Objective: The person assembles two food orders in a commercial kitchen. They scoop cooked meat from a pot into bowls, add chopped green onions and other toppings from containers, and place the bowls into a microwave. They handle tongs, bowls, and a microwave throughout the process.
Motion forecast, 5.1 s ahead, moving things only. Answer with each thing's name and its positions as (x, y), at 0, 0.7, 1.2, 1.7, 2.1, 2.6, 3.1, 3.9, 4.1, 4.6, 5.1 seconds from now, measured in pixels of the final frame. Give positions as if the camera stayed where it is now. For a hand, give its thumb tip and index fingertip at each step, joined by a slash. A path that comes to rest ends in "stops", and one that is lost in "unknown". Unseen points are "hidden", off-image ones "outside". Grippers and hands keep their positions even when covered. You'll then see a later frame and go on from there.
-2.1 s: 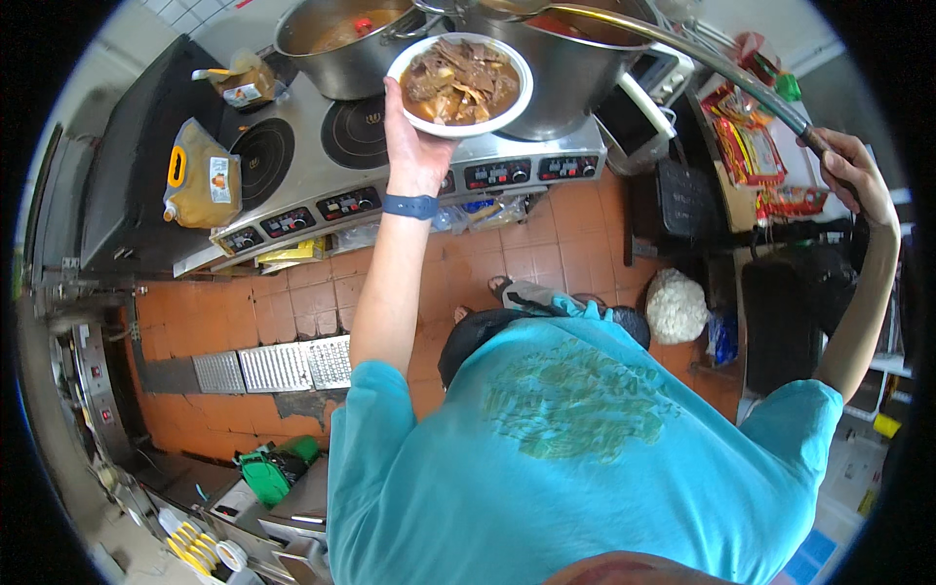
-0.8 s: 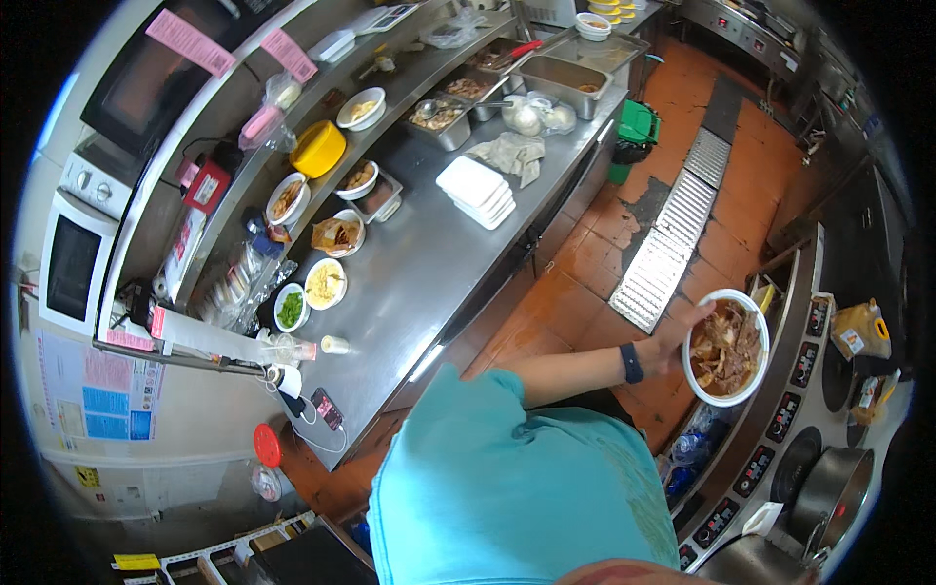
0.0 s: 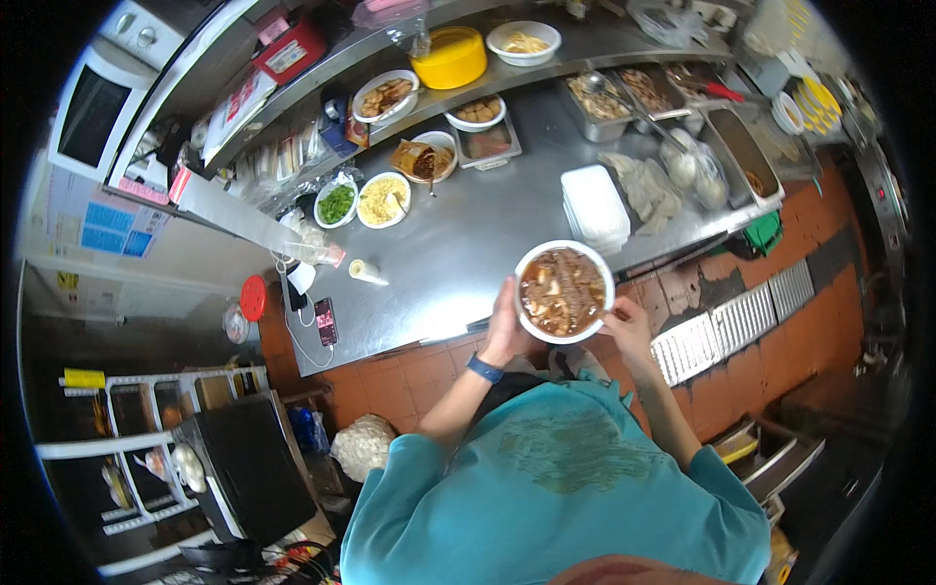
white bowl of meat stew: (563, 291) (495, 266) (492, 260) (492, 260) hidden hidden hidden hidden hidden (122, 91) hidden
round yellow lid: hidden hidden (453, 66) (479, 74) (490, 259) (494, 264) (497, 265) (498, 253) (360, 192) (106, 98) hidden
white microwave door: (95, 114) (95, 114) (95, 114) (95, 114) (95, 114) (95, 114) (95, 114) (102, 120) (81, 144) (74, 187) (92, 106)
left hand: (512, 279)/(531, 277) (458, 266)/(461, 261) (447, 282)/(452, 277) (448, 284)/(451, 280) (450, 263)/(455, 260) (464, 259)/(466, 255) (474, 284)/(469, 284) (127, 56)/(102, 76) (88, 124)/(76, 134) (91, 208)/(62, 225) (164, 35)/(150, 41)
right hand: (603, 315)/(602, 313) (515, 231)/(519, 231) (469, 60)/(470, 58) (508, 86)/(498, 74) (523, 244)/(520, 233) (511, 243)/(510, 241) (518, 279)/(517, 274) (529, 271)/(523, 266) (404, 194)/(396, 190) (114, 81)/(115, 88) outside

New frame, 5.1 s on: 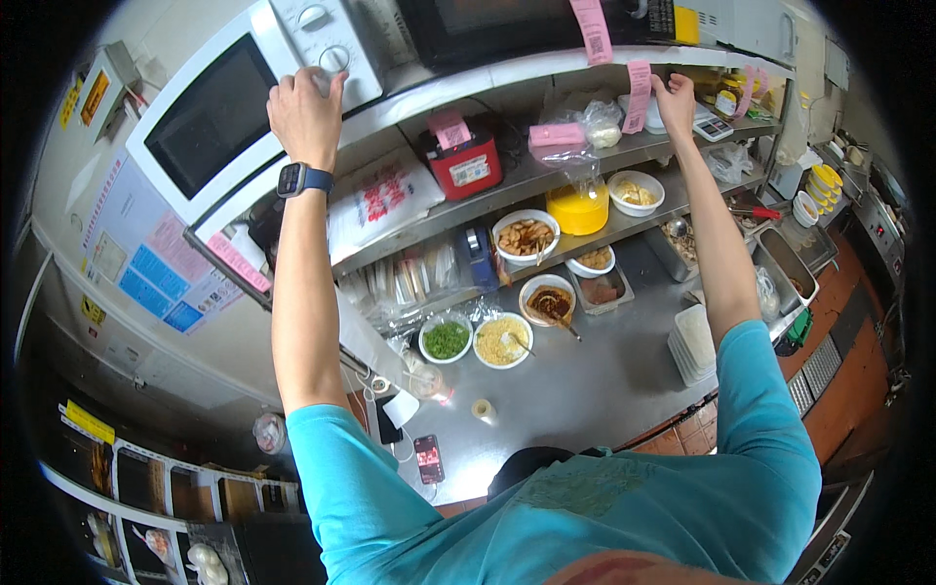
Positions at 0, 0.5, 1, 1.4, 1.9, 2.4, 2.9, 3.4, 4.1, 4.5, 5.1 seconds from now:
pink order ticket: (636, 97) (662, 89) (360, 37) (347, 44) stops
pink order ticket: (449, 130) (449, 130) (449, 130) (449, 130) (449, 130) (449, 130) (449, 130) (449, 130) (449, 130) (449, 130) (555, 292)
white cabinet door: (753, 26) (753, 26) (753, 26) (736, 28) (727, 29) (755, 47) (792, 72) hidden hidden (788, 37) (788, 37)
rectangular plastic box of rice: (698, 335) (698, 335) (698, 335) (698, 335) (698, 335) (698, 335) (698, 335) (698, 335) (655, 374) stops
left hand: (338, 75)/(316, 72) (328, 68)/(337, 56) (455, 213)/(447, 188) (628, 283)/(625, 282) (731, 265)/(726, 246) (786, 124)/(785, 75) (793, 112)/(782, 83) (685, 265)/(674, 249) (651, 370)/(638, 363) (452, 197)/(436, 190) (557, 307)/(549, 294)
right hand: (650, 70)/(664, 75) (644, 53)/(641, 63) outside (713, 34)/(710, 30) (775, 33)/(787, 28) (827, 58)/(822, 48) (724, 8)/(723, 13) (818, 115)/(812, 109) (675, 408)/(670, 403) (659, 414)/(661, 422) (593, 343)/(595, 327)

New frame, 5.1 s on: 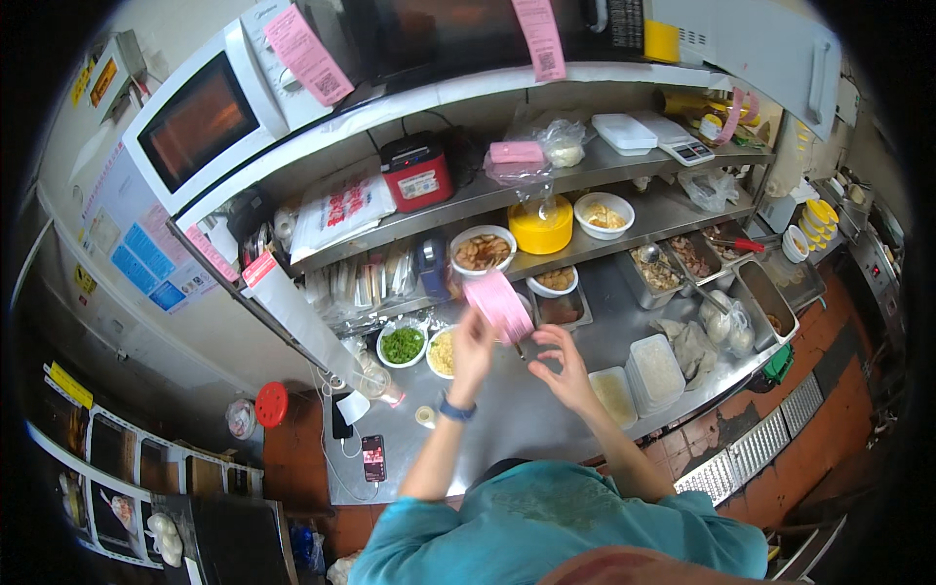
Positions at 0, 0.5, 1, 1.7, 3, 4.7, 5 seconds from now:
pink order ticket: (497, 304) (442, 405) (419, 373) (429, 367) (523, 200) (508, 149) (508, 149)
left hand: (499, 319)/(494, 306) (419, 382)/(421, 367) (386, 346)/(391, 318) (415, 348)/(406, 322) (515, 383)/(507, 358) (615, 428)/(620, 426) (677, 414)/(664, 424)
right hand: (533, 360)/(538, 344) (482, 403)/(475, 400) (433, 258)/(447, 270) (445, 283)/(452, 277) (516, 139)/(509, 166) (629, 389)/(631, 402) (683, 426)/(693, 443)

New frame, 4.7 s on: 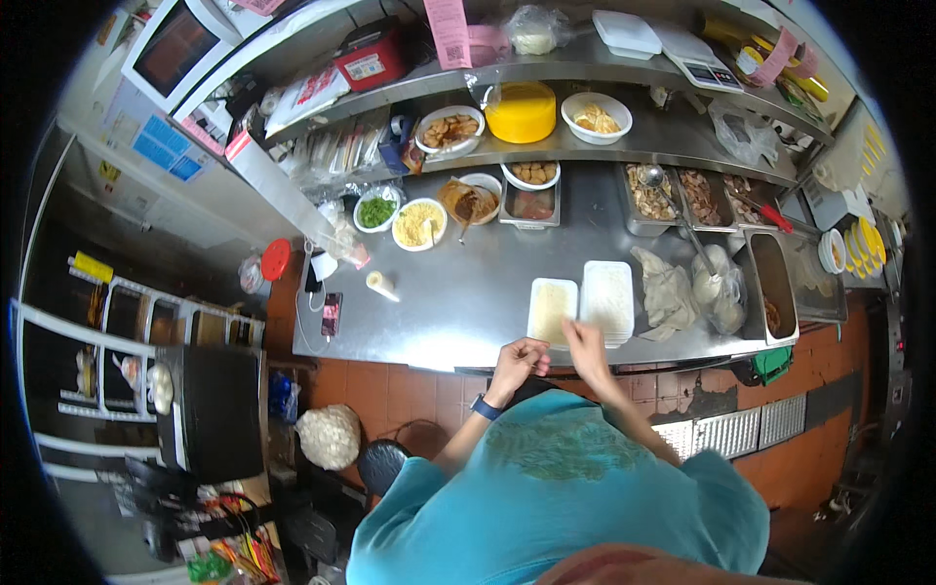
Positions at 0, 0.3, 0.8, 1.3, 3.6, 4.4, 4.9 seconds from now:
pink order ticket: (448, 31) (448, 31) (448, 31) (448, 31) (448, 31) (452, 17) (663, 56)
left hand: (539, 345)/(546, 346) (607, 360)/(590, 364) (635, 359)/(624, 358) (598, 384)/(593, 389) unknown
right hand: (560, 310)/(564, 325) (621, 376)/(625, 401) (643, 386)/(643, 399) (587, 389)/(583, 386) (571, 406)/(573, 408) outside (657, 10)/(649, 13)

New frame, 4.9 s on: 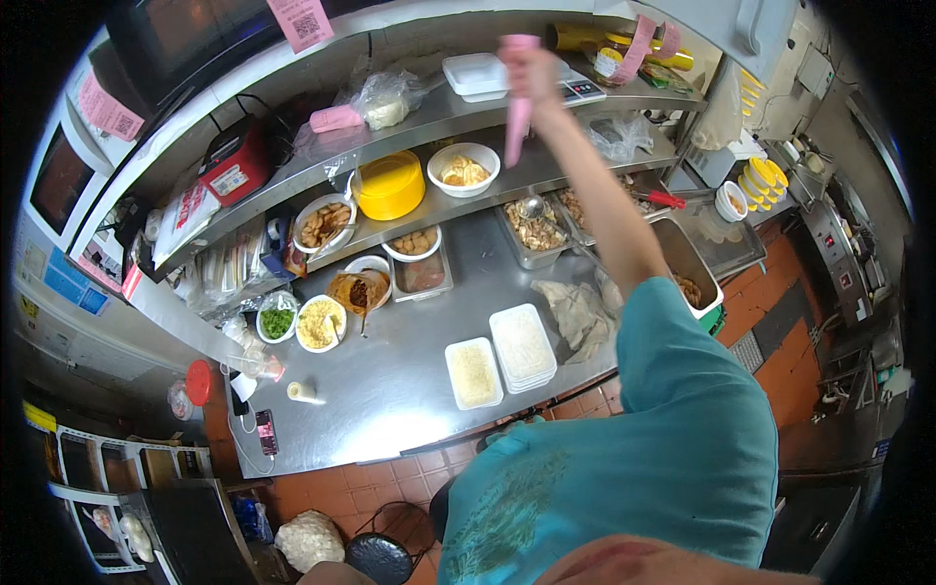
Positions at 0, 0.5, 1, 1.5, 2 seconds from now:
pink order ticket: (518, 99) (611, 58) (580, 78) (580, 78) hidden
left hand: (386, 553)/(342, 509) (405, 538)/(347, 489) outside unknown
right hand: (506, 45)/(498, 51) (609, 48)/(601, 58) (445, 470)/(447, 469) (421, 476)/(423, 473) (262, 473)/(264, 476)

